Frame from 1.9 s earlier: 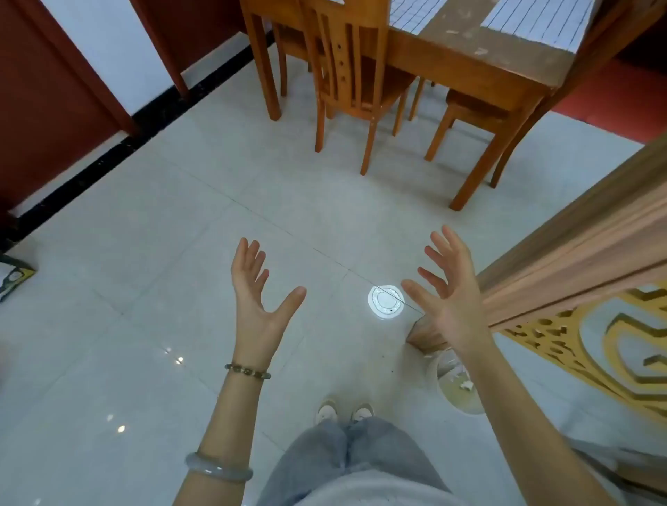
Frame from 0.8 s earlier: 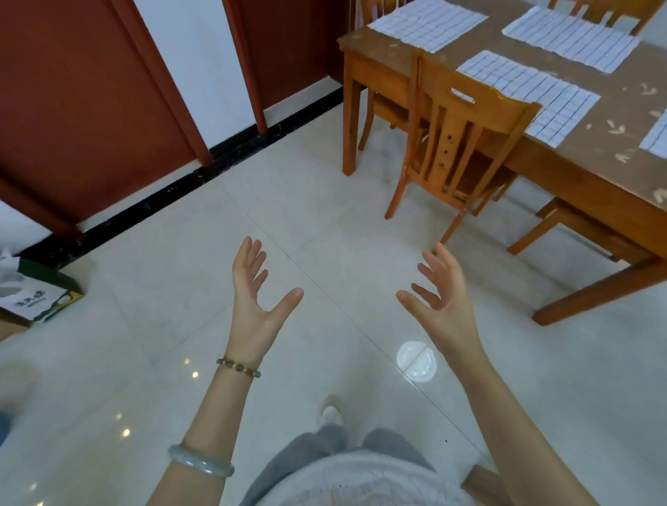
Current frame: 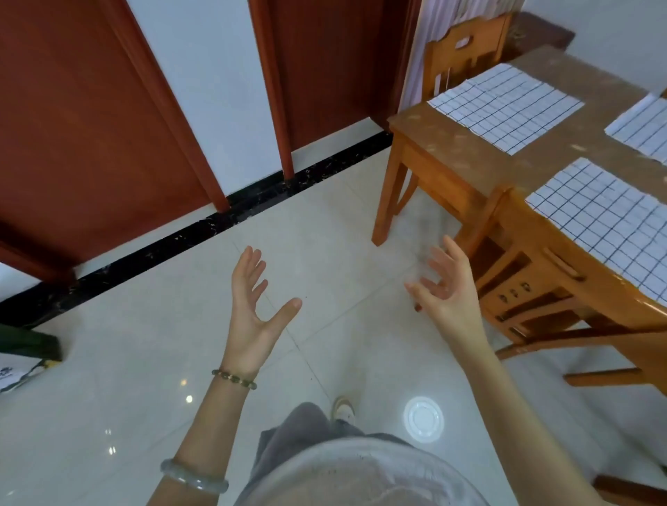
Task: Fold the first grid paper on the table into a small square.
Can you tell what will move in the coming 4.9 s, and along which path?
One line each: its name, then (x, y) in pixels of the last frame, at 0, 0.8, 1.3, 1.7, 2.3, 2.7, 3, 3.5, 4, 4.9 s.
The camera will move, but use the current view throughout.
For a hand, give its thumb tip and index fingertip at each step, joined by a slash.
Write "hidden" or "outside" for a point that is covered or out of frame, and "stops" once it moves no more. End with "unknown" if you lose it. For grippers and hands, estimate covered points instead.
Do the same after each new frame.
left hand: (300, 301)/(255, 247) (284, 68)/(261, 36) (314, 22)/outside outside outside outside outside outside (531, 11)/(561, 12) (537, 82)/(551, 83)
right hand: (405, 279)/(442, 234) (353, 78)/(380, 53) (368, 29)/(392, 13) (402, 0)/outside outside outside (465, 1)/outside (494, 13)/(515, 8) (507, 36)/(527, 38) (487, 94)/(517, 106)

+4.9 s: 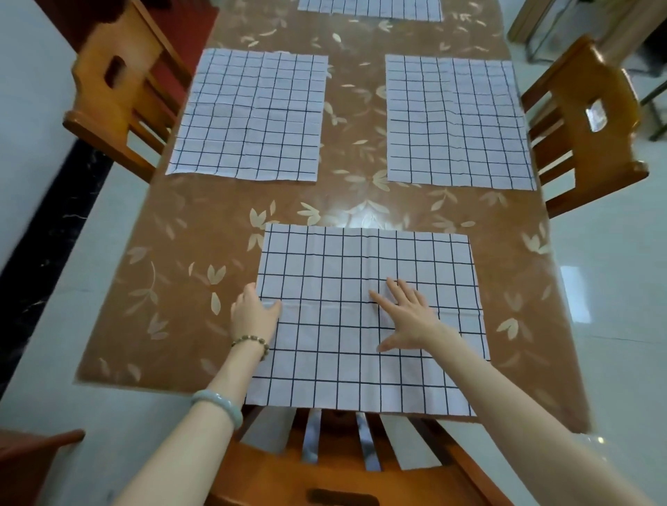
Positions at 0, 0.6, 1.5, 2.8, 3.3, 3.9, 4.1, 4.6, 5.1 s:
white grid paper: (364, 311) (364, 312) (359, 312) (365, 280) (365, 284) (359, 300) (358, 303) stops
left hand: (278, 299)/(253, 284) (280, 303)/(256, 294) (262, 267)/(251, 269) (257, 192)/(258, 195) (248, 238)/(250, 234) (247, 293)/(249, 302) (253, 316)/(252, 308) (251, 327)/(251, 318) (251, 303)/(245, 311)
right hand: (376, 346)/(372, 285) (377, 350)/(372, 288) (430, 283)/(434, 264) (485, 211)/(483, 202) (505, 272)/(500, 263) (484, 331)/(482, 335) (473, 342)/(475, 343) (470, 349)/(469, 349) (475, 333)/(474, 336)

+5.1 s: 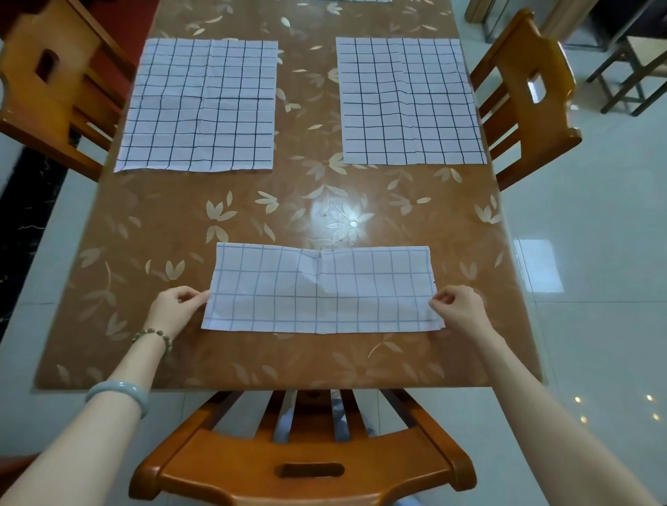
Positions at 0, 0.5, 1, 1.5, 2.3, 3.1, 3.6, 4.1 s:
left hand: (211, 293)/(207, 302) (231, 243)/(230, 233) (223, 244)/(221, 245) (235, 241)/(214, 220) (307, 286)/(296, 256) (309, 274)/(296, 244) (411, 309)/(406, 274) (422, 310)/(418, 313)
right hand: (433, 302)/(433, 306) (421, 246)/(421, 240) (422, 247)/(423, 250) (419, 235)/(423, 226) (378, 258)/(386, 235) (360, 278)/(364, 260) (440, 300)/(448, 299) (442, 303)/(452, 302)

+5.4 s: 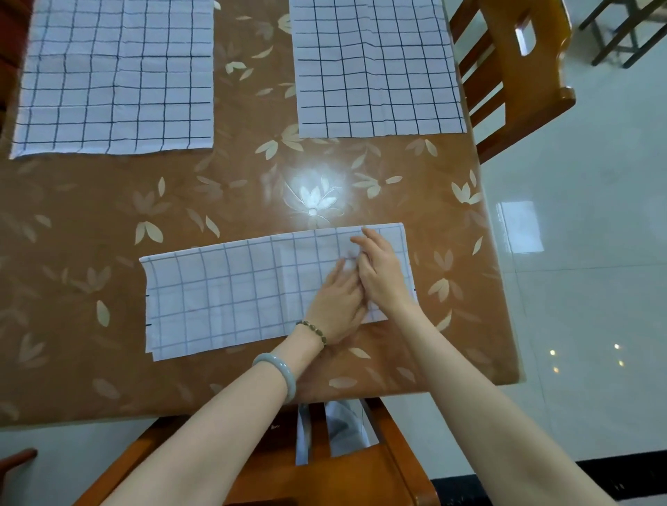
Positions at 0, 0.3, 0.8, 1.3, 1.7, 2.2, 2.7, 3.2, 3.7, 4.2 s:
white grid paper: (279, 289) (282, 287) (283, 284) (280, 286) (287, 283) (276, 285) (268, 291) (291, 286) (337, 296) (340, 295)
left hand: (368, 296)/(371, 273) (295, 272)/(287, 244) (228, 263)/(218, 230) (167, 255)/(131, 230) (185, 277)/(143, 274) (146, 265)/(140, 280) (136, 257)/(121, 276) (211, 227)/(195, 248) (364, 258)/(354, 261) (319, 282)/(292, 244)
right hand: (364, 253)/(352, 241) (308, 264)/(305, 247) (305, 266)/(307, 240) (350, 243)/(361, 216) (268, 280)/(284, 251) (273, 268)/(277, 242) (272, 315)/(279, 267) (268, 311)/(278, 241) (382, 235)/(362, 250) (386, 274)/(387, 260)

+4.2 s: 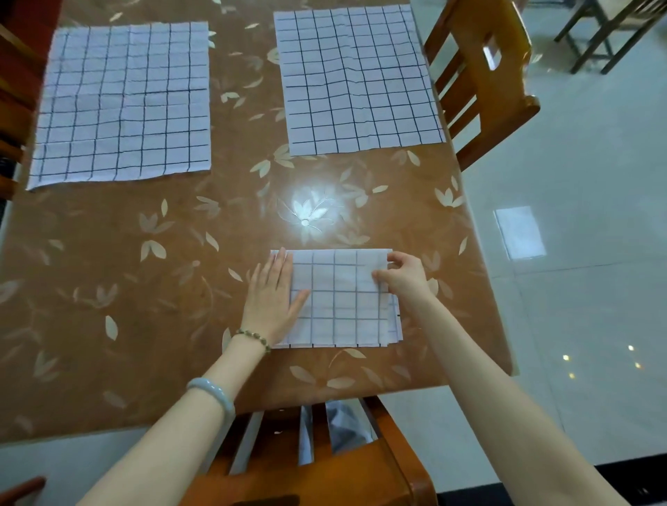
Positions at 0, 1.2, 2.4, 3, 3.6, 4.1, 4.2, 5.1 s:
left hand: (312, 286)/(287, 254) (317, 299)/(299, 262) (315, 304)/(306, 255) (363, 297)/(337, 258) (373, 281)/(350, 238) (314, 279)/(291, 245) (299, 277)/(270, 244) (285, 304)/(257, 273)
right hand: (376, 276)/(376, 263) (393, 270)/(404, 244) (378, 278)/(392, 252) stops

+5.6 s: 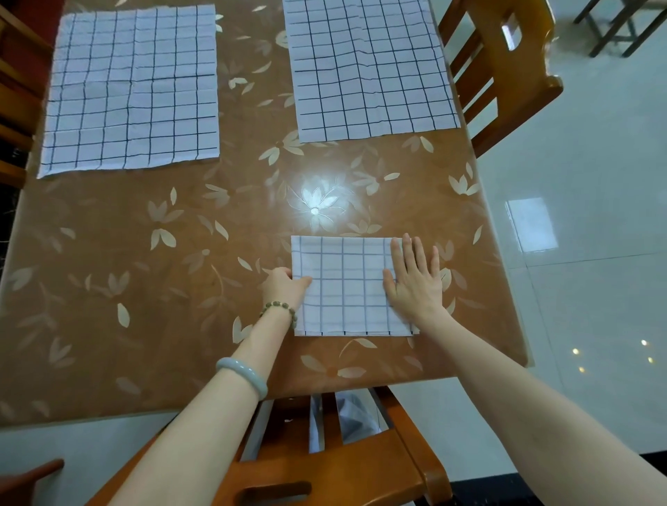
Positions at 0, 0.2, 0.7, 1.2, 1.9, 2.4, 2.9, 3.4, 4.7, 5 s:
white grid paper: (354, 286) (354, 288) (300, 324) (305, 291) (300, 287) (301, 310) (302, 314) (301, 314) (297, 313) (295, 313)
left hand: (308, 274)/(303, 278) (306, 281)/(303, 282) (268, 290)/(257, 291) (263, 298)/(263, 294) (263, 295)/(263, 287) (253, 292)/(260, 284) (251, 292)/(257, 287) (296, 305)/(296, 278) (276, 302)/(252, 263) (332, 320)/(320, 280)
right hand: (388, 269)/(400, 239) (386, 268)/(399, 236) (318, 288)/(311, 279) (333, 268)/(333, 265) (344, 282)/(336, 276) (353, 282)/(343, 282) (358, 284)/(343, 288) (350, 285)/(337, 288) (323, 305)/(345, 277) (323, 304)/(345, 279)

